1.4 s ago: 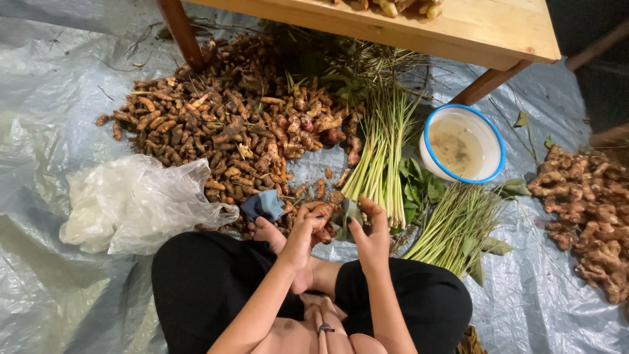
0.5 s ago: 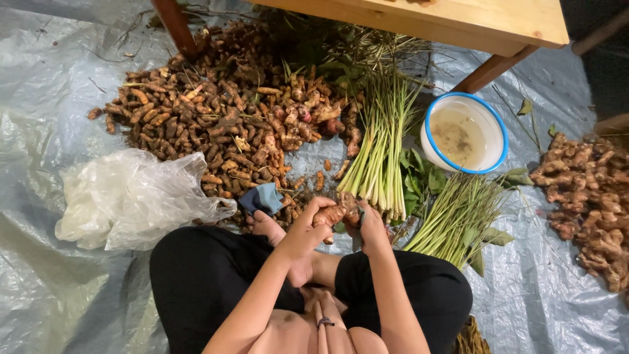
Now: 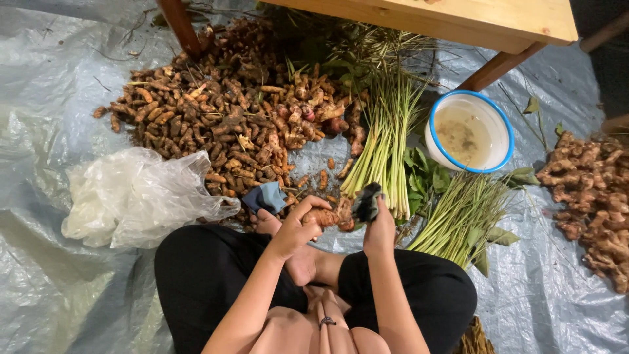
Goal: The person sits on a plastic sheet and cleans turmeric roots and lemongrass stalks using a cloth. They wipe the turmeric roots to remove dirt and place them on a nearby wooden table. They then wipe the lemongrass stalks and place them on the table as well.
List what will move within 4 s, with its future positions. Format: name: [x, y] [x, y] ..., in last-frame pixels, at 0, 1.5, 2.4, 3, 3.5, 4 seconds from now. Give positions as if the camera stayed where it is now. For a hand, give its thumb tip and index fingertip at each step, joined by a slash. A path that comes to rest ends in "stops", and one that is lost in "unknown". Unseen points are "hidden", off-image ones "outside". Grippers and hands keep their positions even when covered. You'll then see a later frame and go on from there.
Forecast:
knobby pinkish-brown root: [331, 216] [325, 211] [319, 214] [314, 214] [315, 204] [315, 202]
grey-green wiping cloth: [367, 203] [350, 206] [341, 218] [327, 219] [352, 206] [339, 224]
left hand: [317, 236]/[328, 211] [314, 202]/[317, 209] [304, 195]/[319, 214] [303, 189]/[311, 200] [304, 190]/[311, 187] [308, 193]/[301, 185]
right hand: [379, 200]/[370, 200] [364, 196]/[352, 210] [343, 207]/[338, 205] [323, 227]/[324, 215] [365, 214]/[368, 192] [329, 226]/[331, 209]

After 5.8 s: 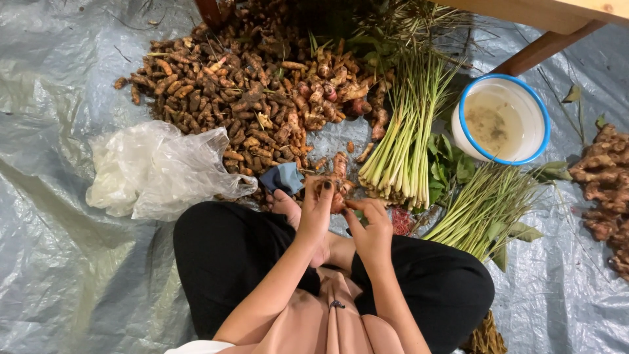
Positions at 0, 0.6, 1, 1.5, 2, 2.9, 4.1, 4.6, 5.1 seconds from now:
knobby pinkish-brown root: [338, 186] [342, 181] [333, 181] [327, 180] [341, 190] [336, 212] [338, 190] [346, 184] [341, 193]
grey-green wiping cloth: [360, 216] [359, 213] [365, 208] [373, 201] [381, 194] [344, 190] [369, 195] [348, 197] [352, 221]
left hand: [332, 185]/[332, 184] [346, 194]/[341, 179] [325, 179]/[324, 185] [308, 175]/[311, 176] [323, 181]/[329, 173] [332, 181]/[340, 190] [323, 167]/[331, 175] [339, 178]/[339, 192] [337, 164]/[340, 177]
right hand: [346, 211]/[349, 203] [352, 204]/[351, 201] [351, 210]/[349, 211] [387, 189]/[378, 187] [385, 191]/[390, 185] [341, 197]/[342, 180] [395, 180]/[374, 186] [353, 193]/[352, 182] [355, 190]/[352, 190]

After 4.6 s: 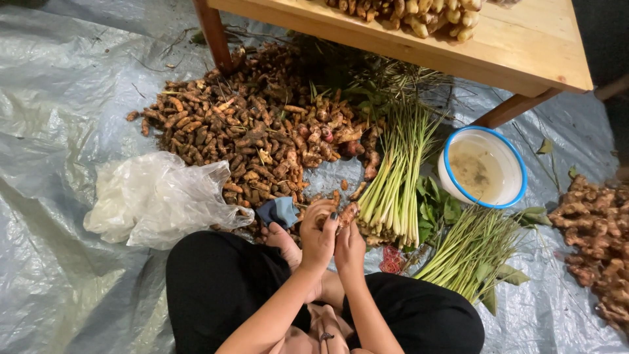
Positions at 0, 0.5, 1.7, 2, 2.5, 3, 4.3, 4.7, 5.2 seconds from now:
knobby pinkish-brown root: [339, 218] [334, 228] [336, 233] [346, 240] [359, 245] [343, 226] [349, 217] [359, 222] [338, 239]
grey-green wiping cloth: [340, 232] [344, 255] [353, 227] [359, 227] [373, 227] [362, 231] [351, 245] [393, 234] [349, 238]
left hand: [333, 212]/[333, 225] [331, 200]/[333, 212] [338, 224]/[344, 231] [338, 230]/[339, 241] [355, 244]/[360, 238] [347, 229]/[344, 223] [348, 226]/[342, 220] [345, 224]/[346, 218] [345, 228]/[345, 225]
right hand: [346, 228]/[344, 218] [347, 225]/[345, 225] [356, 220]/[362, 191] [363, 212]/[353, 212] [370, 207]/[363, 210] [365, 229]/[365, 218] [363, 231]/[358, 236] [420, 225]/[402, 217] [354, 210]/[356, 209]

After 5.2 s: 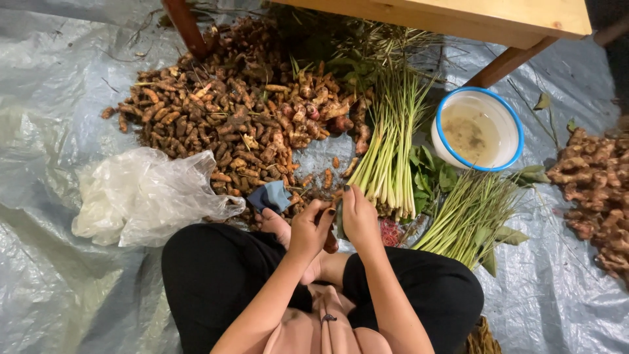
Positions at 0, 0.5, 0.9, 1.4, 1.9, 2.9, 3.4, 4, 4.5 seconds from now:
knobby pinkish-brown root: [329, 220] [336, 205] [332, 201] [331, 198] [312, 170] outside outside outside hidden
grey-green wiping cloth: [340, 218] [370, 213] [345, 219] [347, 197] [349, 172] outside outside [317, 88] [332, 194]
left hand: [335, 209]/[335, 206] [320, 195]/[324, 191] [323, 193]/[323, 185] [300, 175]/[317, 184] [286, 149]/[302, 144] [288, 147]/[291, 149] [285, 143]/[289, 147] [290, 154]/[284, 166] [333, 197]/[330, 190]
right hand: [342, 190]/[346, 188] [380, 189]/[362, 196] [331, 215]/[336, 207] [377, 190]/[369, 192] [332, 174]/[330, 163] outside outside [319, 75]/[304, 71] [329, 198]/[331, 193]

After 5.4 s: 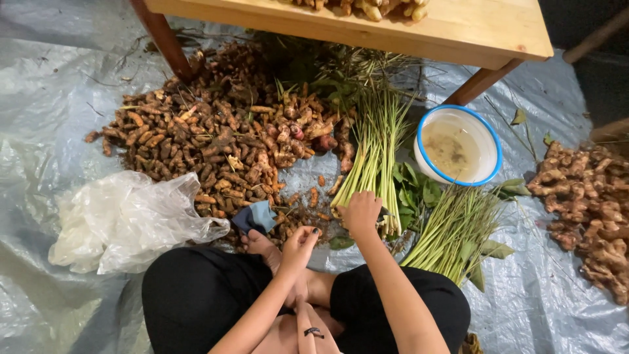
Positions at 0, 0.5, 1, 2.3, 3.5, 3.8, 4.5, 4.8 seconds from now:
grey-green wiping cloth: [379, 213] [353, 224] [326, 257] [337, 222] [408, 170] [443, 182] [323, 212] [323, 206]
lemongrass stalk: hidden hidden [325, 162] [358, 201] [345, 217] [316, 212] [335, 182] [328, 194]
left hand: [318, 231]/[319, 232] [314, 222]/[319, 220] [314, 224]/[324, 217] [308, 251]/[309, 256] [283, 267]/[285, 284] [274, 256]/[278, 272] [308, 234]/[310, 237] [304, 230]/[299, 247]
right hand: [337, 208]/[358, 204] [346, 211]/[348, 209] [326, 264]/[322, 240] [331, 217]/[333, 214] [403, 170]/[400, 166] [448, 183]/[454, 182] [326, 210]/[323, 206] [324, 207]/[323, 206]

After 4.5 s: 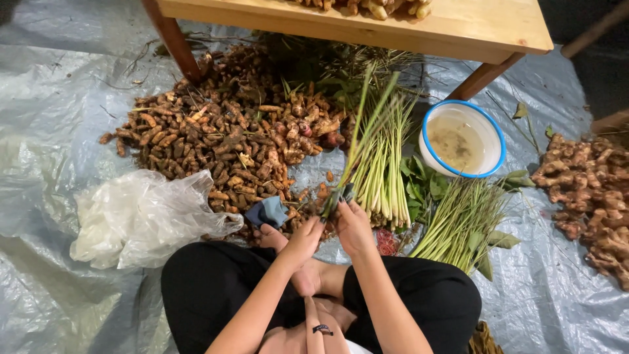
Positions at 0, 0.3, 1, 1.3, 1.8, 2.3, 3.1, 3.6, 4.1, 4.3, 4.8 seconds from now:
grey-green wiping cloth: [337, 201] [336, 196] [320, 216] [327, 227] [332, 241] [342, 229] [363, 207] [350, 207] [353, 209] [355, 210] [359, 204]
lemongrass stalk: [348, 172] [341, 184] [312, 179] [294, 173] [294, 174] [304, 162] [346, 181] [366, 197] stops
left hand: [323, 222]/[324, 226] [320, 217]/[315, 234] [313, 159]/[320, 164] [287, 150]/[296, 154] [279, 144]/[285, 145] [330, 200]/[322, 190] [333, 220]/[343, 224] [341, 239]/[342, 243] [336, 239]/[334, 250] [333, 245]/[332, 252] [316, 251]/[326, 257]
right hand: [340, 199]/[336, 196] [337, 197]/[335, 196] [323, 217]/[324, 222] [331, 233]/[334, 243] [336, 245]/[326, 239] [336, 237]/[339, 223] [362, 204]/[359, 198] [369, 211]/[372, 225] [358, 218]/[358, 212] [355, 215]/[355, 213] [362, 204]/[359, 209]

